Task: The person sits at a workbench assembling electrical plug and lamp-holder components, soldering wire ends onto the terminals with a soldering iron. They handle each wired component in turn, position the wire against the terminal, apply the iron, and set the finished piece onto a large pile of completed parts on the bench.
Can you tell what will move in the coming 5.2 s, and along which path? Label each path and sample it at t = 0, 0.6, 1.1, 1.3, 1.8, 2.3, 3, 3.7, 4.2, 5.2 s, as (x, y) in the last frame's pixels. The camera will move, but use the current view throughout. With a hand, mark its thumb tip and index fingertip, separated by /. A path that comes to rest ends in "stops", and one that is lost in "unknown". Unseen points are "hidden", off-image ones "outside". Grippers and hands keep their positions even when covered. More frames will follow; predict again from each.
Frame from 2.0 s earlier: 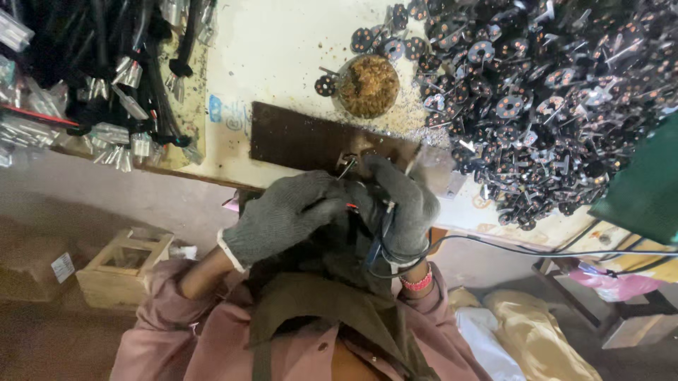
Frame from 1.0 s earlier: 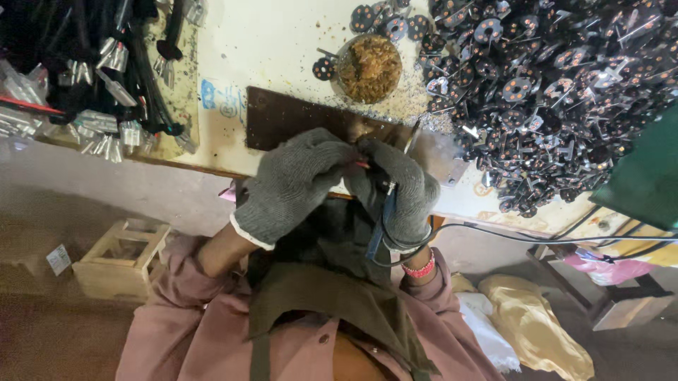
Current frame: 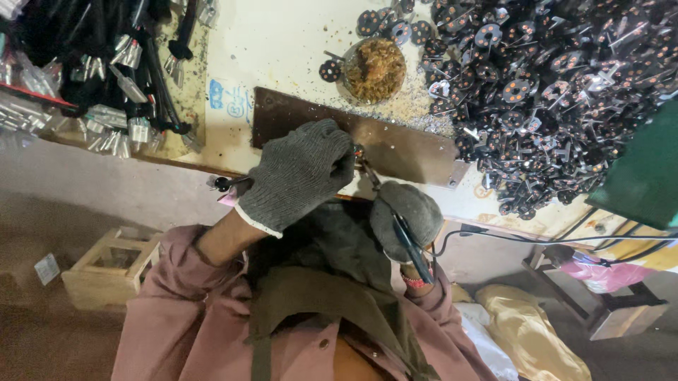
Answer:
blue-handled soldering iron: (397, 220) (385, 224) (390, 219) (394, 220) (395, 210) (399, 212) (430, 212) (422, 200) (407, 190) (426, 194)
black cable with wired terminal disc: (286, 173) (289, 176) (290, 176) (291, 174) (291, 171) (293, 173) (292, 172) (272, 161) (271, 163) (306, 178)
left hand: (347, 158)/(338, 154) (349, 170)/(343, 162) (351, 164)/(345, 155) (352, 165)/(346, 155) (352, 168)/(347, 155) (356, 162)/(350, 155) (354, 158)/(348, 151) (328, 143)/(319, 144) (329, 137)/(318, 141) (371, 177)/(368, 162)
right hand: (381, 204)/(387, 188) (368, 198)/(376, 194) (369, 201)/(379, 193) (373, 201)/(383, 194) (370, 195)/(378, 189) (376, 198)/(387, 185) (412, 190)/(414, 177) (411, 150)/(419, 147) (394, 161)/(397, 148) (406, 173)/(421, 165)

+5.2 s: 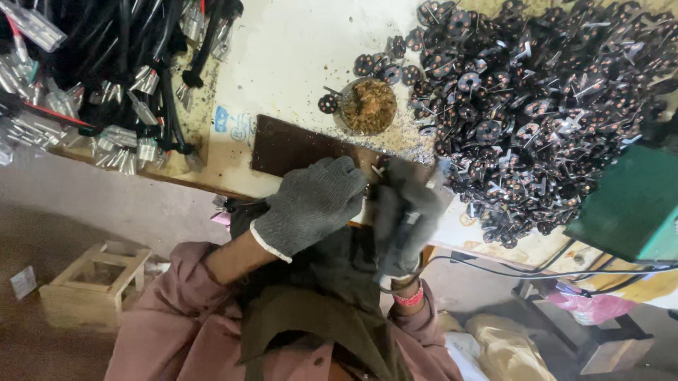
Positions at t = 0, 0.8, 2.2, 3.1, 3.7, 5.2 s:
blue-handled soldering iron: (410, 220) (431, 209) (401, 220) (374, 230) (391, 228) (399, 226)
black cable with red and green wires: hidden hidden (289, 209) (269, 202) (289, 204) (269, 188)
round black terminal disc: (379, 171) (380, 162) (380, 162) (380, 162) (380, 162) (344, 168)
left hand: (359, 202)/(356, 187) (418, 302)/(460, 291) (327, 209)/(327, 197) (316, 213)/(321, 205) (332, 214)/(336, 204) (329, 175)/(323, 170)
right hand: (392, 200)/(406, 193) (397, 207)/(415, 199) (360, 208)/(389, 189) (338, 213)/(358, 195) (351, 213)/(386, 194) (358, 204)/(377, 186)

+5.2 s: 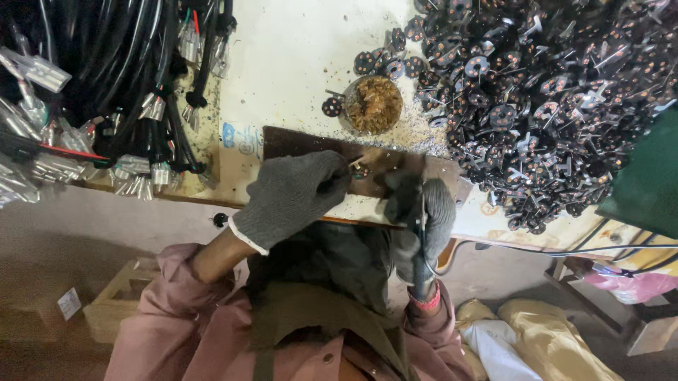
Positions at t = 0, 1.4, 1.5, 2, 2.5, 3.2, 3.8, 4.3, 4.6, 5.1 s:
blue-handled soldering iron: (422, 225) (393, 240) (392, 237) (394, 240) (396, 236) (391, 234) (420, 223) (383, 210) (366, 230) (406, 231)
black cable with red and green wires: (286, 198) (286, 198) (286, 197) (288, 198) (287, 199) (288, 197) (282, 200) (286, 199) (291, 202) (301, 209)
left hand: (345, 179)/(338, 175) (356, 185)/(351, 176) (358, 183)/(354, 176) (356, 190)/(354, 180) (357, 192)/(352, 179) (362, 194)/(349, 180) (346, 191)/(347, 181) (357, 198)/(343, 183) (355, 182)/(342, 178) (357, 198)/(335, 180)
right hand: (377, 207)/(395, 187) (373, 223)/(384, 209) (372, 225)/(384, 210) (371, 224)/(383, 213) (374, 218)/(386, 207) (369, 224)/(381, 209) (438, 272)/(418, 253) (368, 173)/(386, 163) (345, 218)/(358, 207) (366, 210)/(395, 195)

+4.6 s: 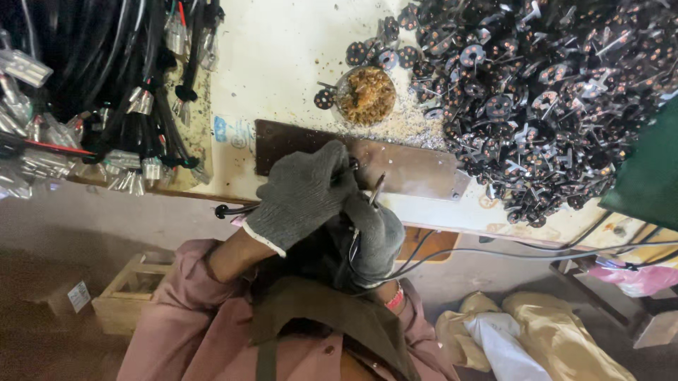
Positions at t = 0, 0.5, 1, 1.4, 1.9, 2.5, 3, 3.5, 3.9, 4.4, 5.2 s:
blue-handled soldering iron: (362, 224) (403, 225) (404, 220) (407, 220) (409, 213) (423, 234) (418, 219) (391, 215) (384, 218) (387, 213) (385, 239)
black cable with red and green wires: (286, 196) (296, 203) (297, 204) (295, 199) (300, 195) (279, 176) (278, 137) (295, 198) (298, 198) (288, 191) (283, 196)
round black terminal disc: (353, 165) (357, 157) (360, 167) (360, 167) (366, 165) (327, 133) (327, 58) (354, 170) stops
left hand: (350, 176)/(337, 171) (352, 192)/(330, 174) (341, 201)/(344, 186) (337, 195)/(337, 183) (343, 194)/(341, 183) (325, 164)/(319, 153) (337, 114)/(325, 106) (331, 194)/(334, 182) (343, 198)/(344, 187) (344, 179)/(342, 171) (348, 189)/(343, 178)
right hand: (341, 212)/(353, 200) (363, 204)/(392, 188) (363, 203)/(401, 181) (362, 211)/(392, 189) (364, 198)/(402, 173) (380, 201)/(424, 193) (386, 189)/(415, 185) (360, 183)/(373, 170) (355, 197)/(377, 174) (349, 184)/(368, 165) (362, 221)/(375, 209)

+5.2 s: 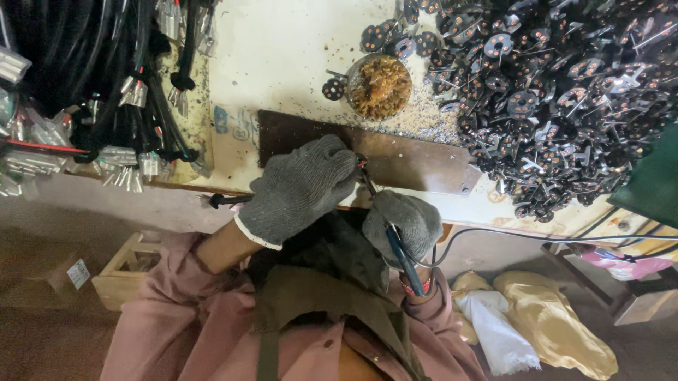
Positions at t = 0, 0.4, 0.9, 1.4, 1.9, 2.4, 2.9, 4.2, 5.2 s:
blue-handled soldering iron: (390, 231) (392, 230) (397, 228) (391, 231) (396, 229) (414, 226) (454, 171) (425, 206) (429, 193)
black cable with red and green wires: (286, 187) (286, 188) (288, 186) (288, 188) (288, 187) (288, 188) (264, 184) (290, 187) hidden
round black terminal disc: (360, 162) (362, 162) (361, 160) (361, 163) (362, 161) (360, 162) (333, 154) (363, 161) hidden
round black terminal disc: hidden hidden hidden hidden hidden hidden (448, 103) (396, 149) (396, 144)
left hand: (353, 181)/(349, 169) (355, 180)/(352, 170) (358, 178)/(352, 166) (355, 183)/(349, 174) (356, 184)/(348, 171) (354, 184)/(351, 168) (326, 159)/(322, 160) (355, 178)/(353, 171) (216, 121)/(170, 83)
right hand: (367, 213)/(381, 201) (370, 207)/(383, 202) (374, 211)/(388, 203) (380, 214)/(390, 201) (382, 213)/(394, 198) (395, 217)/(403, 202) (445, 126)/(458, 116) (401, 193)/(417, 184) (402, 168)/(426, 153)

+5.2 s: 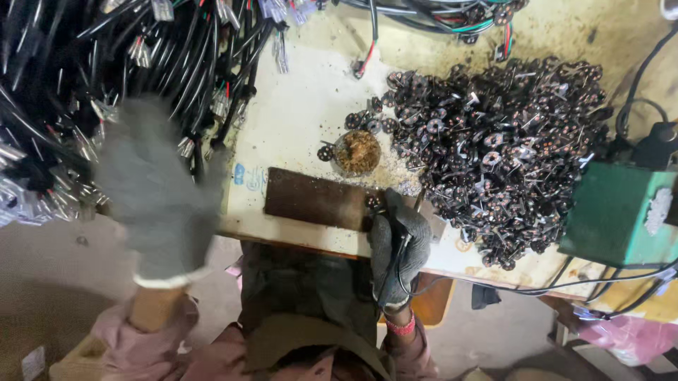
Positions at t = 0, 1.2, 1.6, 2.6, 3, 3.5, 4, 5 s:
blue-handled soldering iron: (404, 243) (398, 242) (402, 274) (386, 256) (385, 259) (389, 262) (378, 273) (411, 263)
black cable with red and green wires: hidden (130, 103) (222, 146) (294, 245) (293, 246) (292, 246) (292, 248) (299, 229)
left hand: (239, 173)/(214, 145) (166, 106)/(155, 111) (218, 163)/(263, 173) (326, 242)/(325, 231) (329, 241)/(326, 230) (325, 237)/(324, 226) (325, 244)/(327, 237) (339, 218)/(332, 209)
right hand: (380, 223)/(398, 210) (382, 224)/(388, 212) (374, 242)/(377, 224) (350, 237)/(365, 227) (346, 239)/(365, 225) (345, 239)/(372, 229) (347, 258)/(367, 236) (373, 229)/(403, 223)

